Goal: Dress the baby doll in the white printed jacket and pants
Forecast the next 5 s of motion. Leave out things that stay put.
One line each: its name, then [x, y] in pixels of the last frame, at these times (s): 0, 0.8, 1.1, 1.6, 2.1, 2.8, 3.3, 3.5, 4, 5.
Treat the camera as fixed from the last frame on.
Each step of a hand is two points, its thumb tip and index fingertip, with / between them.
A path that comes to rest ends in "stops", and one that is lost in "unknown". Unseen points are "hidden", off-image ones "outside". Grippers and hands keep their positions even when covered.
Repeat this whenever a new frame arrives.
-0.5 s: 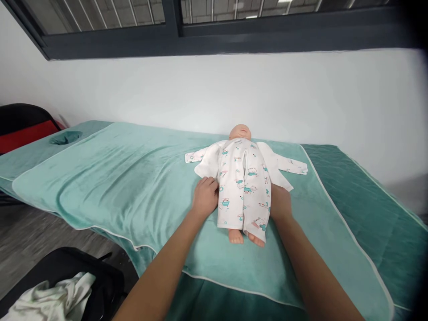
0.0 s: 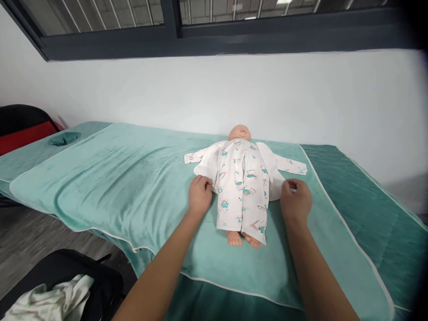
left hand: [206, 186]/[211, 186] [202, 182]/[204, 179] [202, 182]/[204, 179] [203, 182]/[205, 179] [203, 182]/[205, 180] stops
right hand: [286, 183]/[285, 181] [286, 185]/[290, 183] [282, 185]/[283, 178] [262, 186]/[259, 172] [260, 188]/[260, 183] [261, 193]/[260, 188] [245, 231]/[237, 225] [240, 232]/[232, 227] [238, 230]/[229, 227] [243, 160]/[240, 156]

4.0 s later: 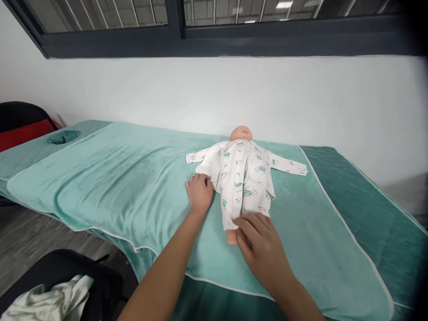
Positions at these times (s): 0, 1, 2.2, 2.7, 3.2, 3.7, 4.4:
left hand: [206, 181]/[209, 180] [207, 181]/[210, 180] [207, 181]/[210, 180] [208, 181]/[210, 180] [207, 181]/[211, 180] [207, 181]/[211, 180] [203, 172]/[200, 168]
right hand: [242, 228]/[233, 225] [246, 159]/[243, 155] [251, 179]/[241, 180] [254, 211]/[243, 211] [248, 232]/[234, 224] [244, 233]/[230, 230] [266, 196]/[261, 188]

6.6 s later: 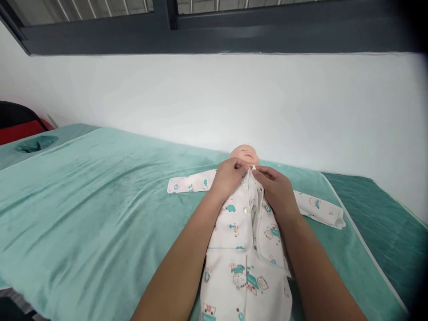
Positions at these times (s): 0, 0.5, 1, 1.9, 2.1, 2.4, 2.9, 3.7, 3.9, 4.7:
left hand: [249, 167]/[248, 170] [255, 168]/[248, 171] [251, 177]/[251, 168] [252, 182]/[251, 189] [251, 192]/[250, 193] [251, 190]/[246, 192] [256, 188]/[255, 192] [254, 191]/[249, 192] stops
right hand: [253, 171]/[252, 169] [248, 177]/[250, 174] [246, 181]/[249, 171] [256, 192]/[261, 200] [258, 189]/[261, 197] [257, 187]/[258, 190] [257, 195]/[256, 195] [257, 191]/[254, 189] [253, 193]/[251, 191] [249, 198]/[250, 190]

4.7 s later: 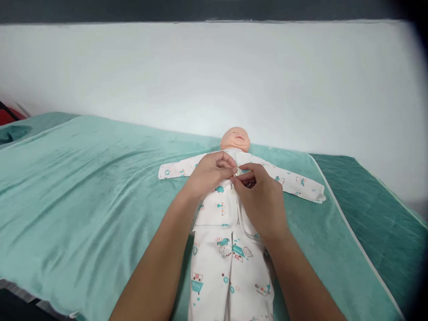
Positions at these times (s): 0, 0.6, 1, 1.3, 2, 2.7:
left hand: [242, 170]/[236, 170] [235, 177]/[233, 180] [235, 195]/[233, 195] [235, 191]/[233, 193] [239, 193]/[235, 193] [229, 195]/[233, 193]
right hand: [237, 178]/[238, 171] [239, 189]/[240, 178] [242, 201]/[249, 210] [240, 187]/[249, 205] [243, 179]/[242, 197] [243, 177]/[241, 194]

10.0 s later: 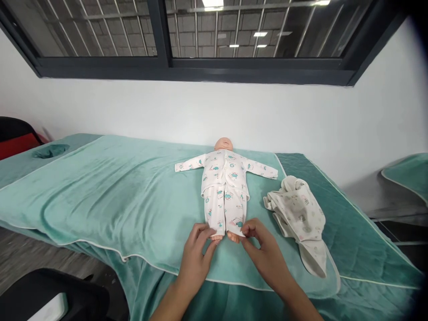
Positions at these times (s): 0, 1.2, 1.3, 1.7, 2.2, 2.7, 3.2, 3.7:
left hand: [215, 240]/[218, 233] [201, 248]/[202, 235] [199, 247]/[202, 236] [197, 246]/[203, 239] [196, 247]/[203, 241] [203, 186]/[208, 183] [220, 153]/[226, 151] [222, 155]/[227, 152]
right hand: [240, 234]/[245, 237] [245, 244]/[245, 239] [246, 241]/[247, 237] [250, 237]/[250, 236] [249, 237]/[248, 236] [242, 186]/[241, 186] [224, 152]/[227, 155] [230, 150]/[231, 152]

